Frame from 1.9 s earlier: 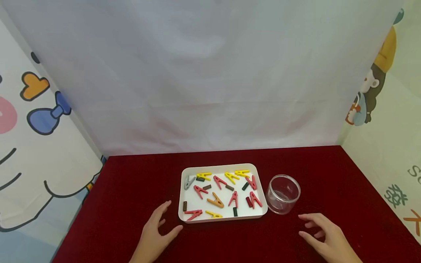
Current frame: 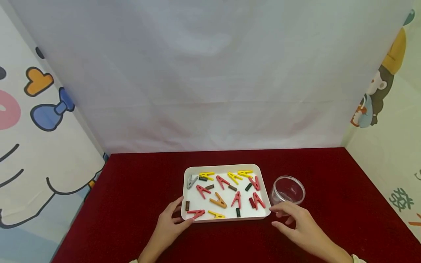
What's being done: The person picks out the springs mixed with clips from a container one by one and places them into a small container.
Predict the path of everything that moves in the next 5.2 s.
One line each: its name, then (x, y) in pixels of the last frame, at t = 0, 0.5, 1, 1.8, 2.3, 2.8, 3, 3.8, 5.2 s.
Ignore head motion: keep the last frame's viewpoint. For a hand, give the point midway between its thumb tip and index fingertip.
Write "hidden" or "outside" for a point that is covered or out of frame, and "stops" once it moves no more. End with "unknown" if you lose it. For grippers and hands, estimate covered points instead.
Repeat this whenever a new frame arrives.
right hand: (265, 212) (258, 210) (252, 206) (242, 203) (236, 206) (234, 207) (234, 206) (232, 209) (233, 206)

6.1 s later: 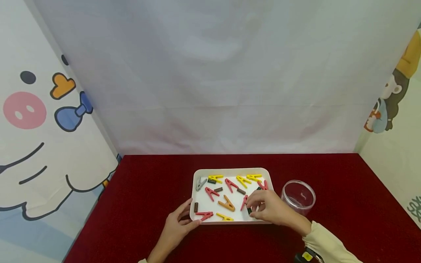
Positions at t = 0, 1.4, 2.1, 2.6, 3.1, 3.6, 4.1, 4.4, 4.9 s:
dark green spring: (250, 211) (255, 207) (261, 205) (266, 203) (272, 202) (276, 198) (283, 197) (286, 196) (290, 195)
right hand: (243, 207) (248, 205) (255, 202) (260, 201) (265, 200) (270, 198) (276, 196) (280, 195) (282, 193)

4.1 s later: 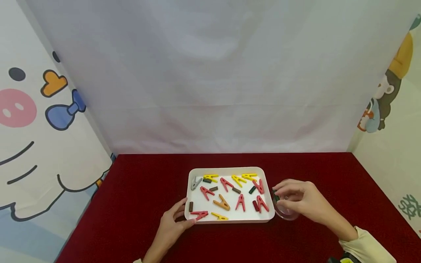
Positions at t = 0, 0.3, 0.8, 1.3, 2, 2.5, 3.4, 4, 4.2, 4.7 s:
dark green spring: (277, 196) (281, 195) (284, 194) (288, 193) (289, 193) (289, 193) hidden hidden hidden hidden
right hand: (270, 195) (274, 194) (276, 192) (279, 192) (280, 191) (280, 191) (279, 190) (273, 190) (272, 189) (267, 190)

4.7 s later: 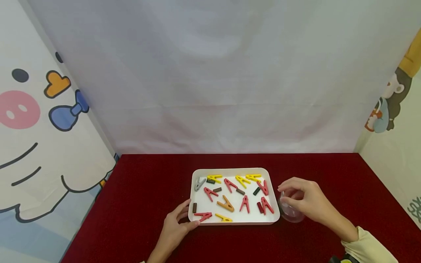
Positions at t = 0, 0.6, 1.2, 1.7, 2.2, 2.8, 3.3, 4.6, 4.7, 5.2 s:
right hand: (272, 192) (266, 195) (260, 195) (256, 198) (252, 198) (252, 201) (251, 202) stops

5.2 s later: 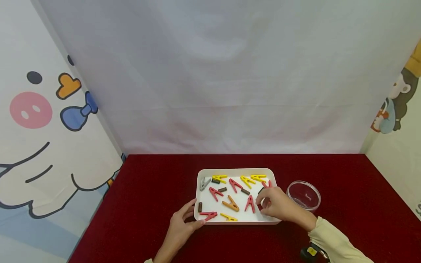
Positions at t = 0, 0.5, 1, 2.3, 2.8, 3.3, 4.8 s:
red spring: (260, 207) (259, 207) (260, 206) (267, 204) (272, 203) (276, 202) (291, 198)
right hand: (254, 204) (254, 204) (254, 204) (259, 201) (264, 200) (268, 200) (282, 196)

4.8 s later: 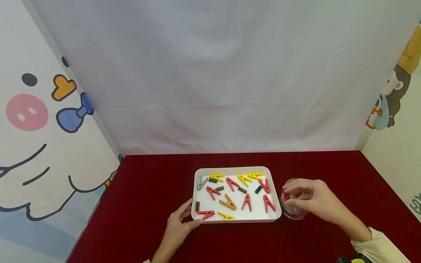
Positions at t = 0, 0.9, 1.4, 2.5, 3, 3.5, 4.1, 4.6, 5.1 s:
right hand: (278, 194) (283, 190) (282, 190) (285, 191) (286, 189) (281, 189) (273, 187) (266, 185) (261, 184)

